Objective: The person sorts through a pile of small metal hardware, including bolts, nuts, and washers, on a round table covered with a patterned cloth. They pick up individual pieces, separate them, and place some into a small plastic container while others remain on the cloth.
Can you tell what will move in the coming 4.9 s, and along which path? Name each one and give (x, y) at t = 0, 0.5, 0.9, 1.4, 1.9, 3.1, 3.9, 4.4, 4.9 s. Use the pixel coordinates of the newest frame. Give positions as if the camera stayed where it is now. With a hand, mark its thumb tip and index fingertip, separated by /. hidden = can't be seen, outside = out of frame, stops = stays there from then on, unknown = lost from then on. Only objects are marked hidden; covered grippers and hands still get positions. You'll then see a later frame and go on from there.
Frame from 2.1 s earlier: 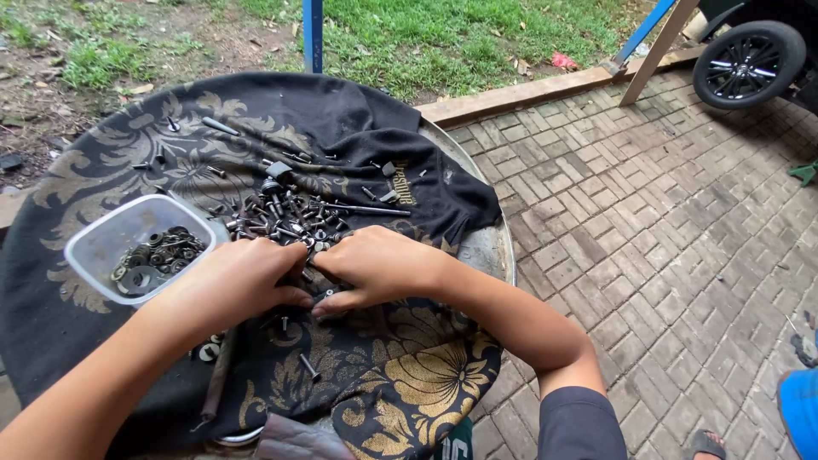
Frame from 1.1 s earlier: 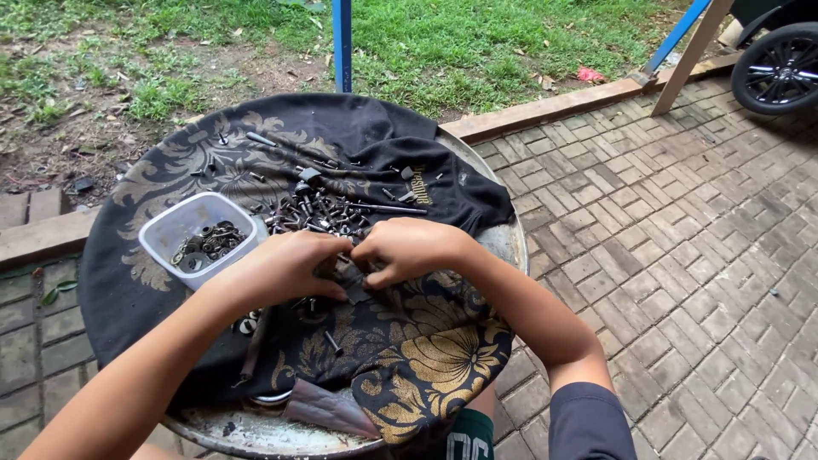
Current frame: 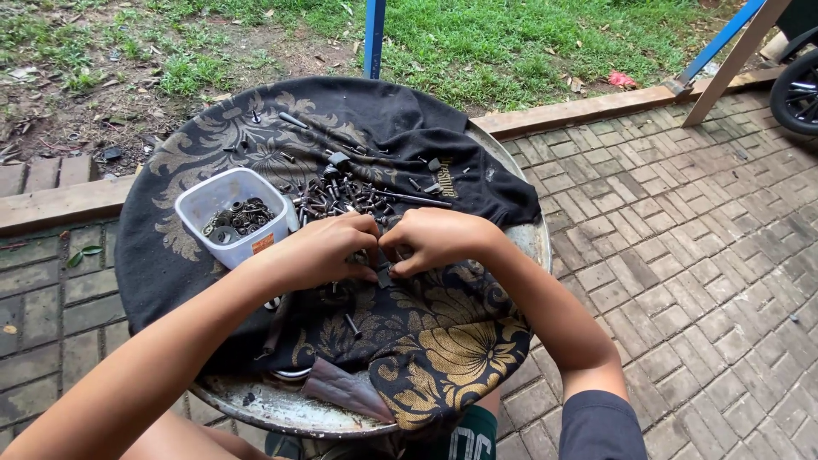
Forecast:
left hand: (373, 283)/(366, 267) (373, 279)/(364, 267) (373, 273)/(366, 263) (374, 272)/(365, 257) (372, 269)/(366, 263) (370, 271)/(362, 259) (380, 276)/(362, 254) (378, 275)/(369, 252) (381, 266)/(387, 214)

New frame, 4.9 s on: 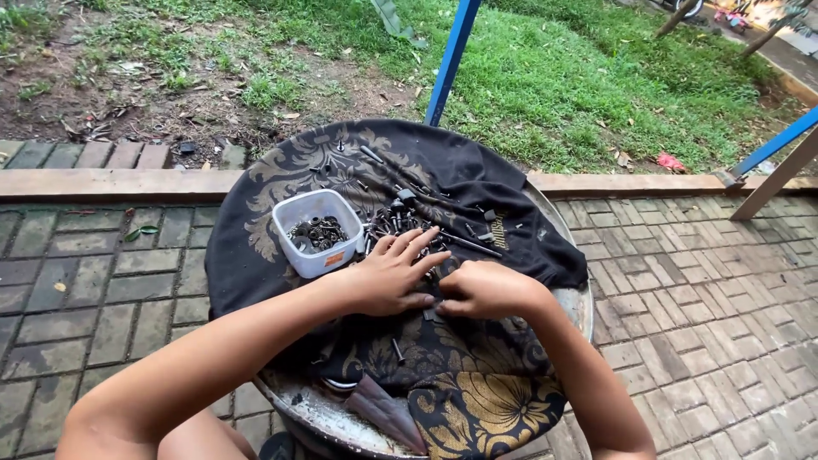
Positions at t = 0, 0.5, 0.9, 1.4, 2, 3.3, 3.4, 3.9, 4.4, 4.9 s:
left hand: (431, 303)/(445, 256) (429, 301)/(443, 254) (425, 301)/(441, 254) (426, 301)/(437, 258) (425, 302)/(429, 254) (422, 304)/(418, 286) (429, 305)/(417, 291) (427, 306)/(431, 293) (426, 305)/(425, 293) (419, 299)/(424, 291)
right hand: (444, 307)/(455, 304) (440, 305)/(449, 305) (436, 305)/(448, 307) (434, 304)/(446, 307) (438, 302)/(449, 301) (433, 316)/(440, 303) (433, 318)/(438, 304) (436, 313)/(442, 299) (439, 313)/(445, 306) (438, 319)/(436, 313)

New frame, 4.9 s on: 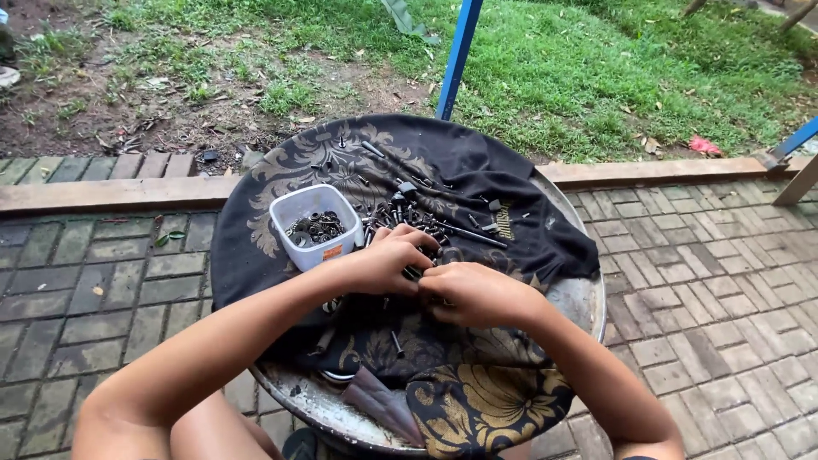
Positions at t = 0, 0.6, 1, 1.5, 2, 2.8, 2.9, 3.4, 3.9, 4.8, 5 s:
small metal bolt: (413, 273) (415, 274) (413, 276) hidden hidden hidden hidden hidden hidden (434, 300) (435, 300)
left hand: (418, 291)/(424, 283) (425, 296)/(433, 265) (429, 293)/(436, 258) (425, 293)/(431, 253) (430, 296)/(425, 279) (424, 298)/(418, 286) (426, 298)/(416, 285) (430, 296)/(425, 280) (431, 296)/(420, 283) (427, 329)/(426, 270) (432, 316)/(434, 272)
right hand: (436, 311)/(433, 305) (435, 318)/(432, 309) (431, 317)/(428, 307) (445, 309)/(440, 296) (451, 304)/(448, 296) (440, 307)/(435, 298) (441, 309)/(438, 298) (426, 313)/(452, 295) (439, 312)/(450, 301) (423, 315)/(438, 297) (425, 311)/(436, 294)

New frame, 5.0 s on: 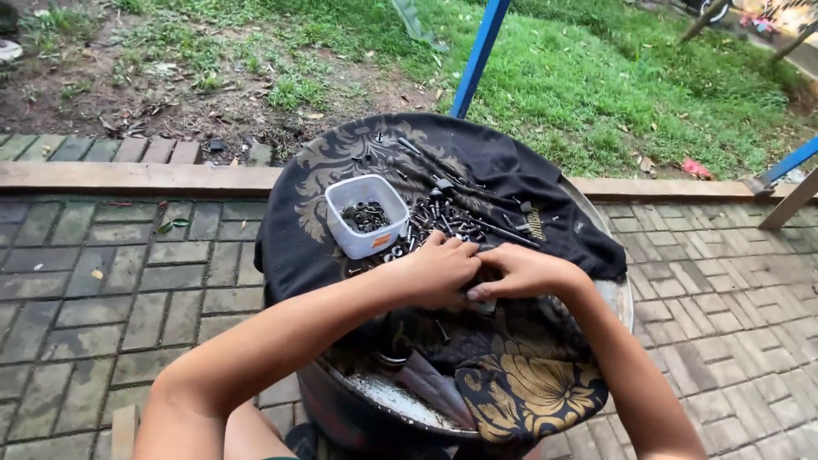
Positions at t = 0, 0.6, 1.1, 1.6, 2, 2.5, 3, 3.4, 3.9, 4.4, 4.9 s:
left hand: (471, 306)/(472, 264) (462, 304)/(476, 270) (457, 305)/(470, 278) (473, 308)/(472, 288) (483, 311)/(475, 291) (470, 310)/(461, 281) stops
right hand: (471, 299)/(478, 285) (475, 307)/(485, 287) (477, 299)/(478, 284) (483, 303)/(489, 288) (484, 297)/(484, 289) (495, 291)/(494, 291) (480, 289)/(491, 290) (473, 293)/(486, 297) (487, 272)/(505, 282) (491, 271)/(496, 280) (489, 296)/(495, 300)

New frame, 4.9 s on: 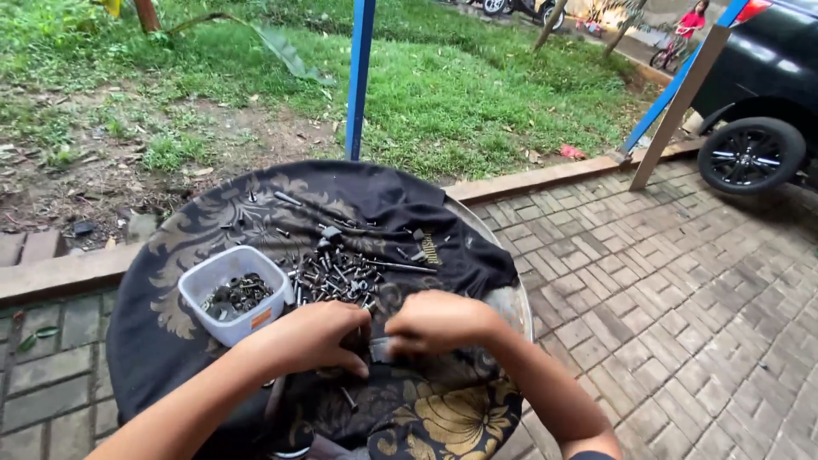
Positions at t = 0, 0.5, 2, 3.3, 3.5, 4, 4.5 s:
small metal bolt: hidden hidden hidden (387, 316) (378, 337) (374, 332) (379, 299)
left hand: (368, 376)/(360, 336) (377, 371)/(365, 335) (367, 363)/(359, 339) (362, 355)/(360, 337) (366, 352)/(356, 333) (366, 348)/(358, 332) (374, 295)/(372, 305)
right hand: (389, 344)/(398, 344) (390, 343)/(399, 346) (390, 341)/(411, 337) (394, 318)/(389, 319) (389, 341)/(387, 336) (387, 341)/(385, 332) (386, 298)/(378, 296)

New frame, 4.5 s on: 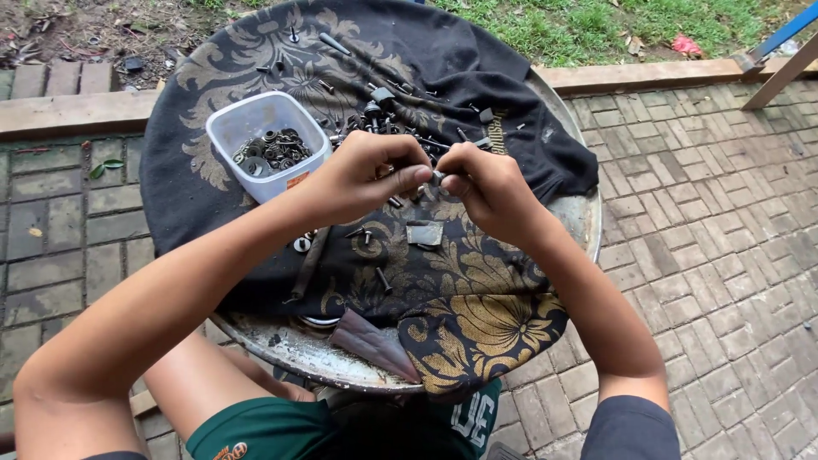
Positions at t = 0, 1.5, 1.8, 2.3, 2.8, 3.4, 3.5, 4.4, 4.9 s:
small metal bolt: (436, 175) (437, 182) (432, 196) (437, 188) (437, 187) (433, 183) (435, 177) (434, 166) (434, 168)
left hand: (431, 169)/(427, 181) (427, 182)/(404, 205) (434, 204)/(403, 206) (434, 187)/(432, 200) (435, 185)/(432, 198) (433, 178)/(430, 185) (434, 179)/(434, 173) (428, 175)/(435, 159) (427, 177)/(436, 156)
right hand: (443, 176)/(434, 173) (450, 171)/(431, 185) (441, 189)/(426, 195) (446, 184)/(438, 180) (446, 182)/(431, 182) (435, 188)/(436, 170) (436, 184)/(438, 169) (439, 171)/(444, 163) (440, 171)/(439, 162)

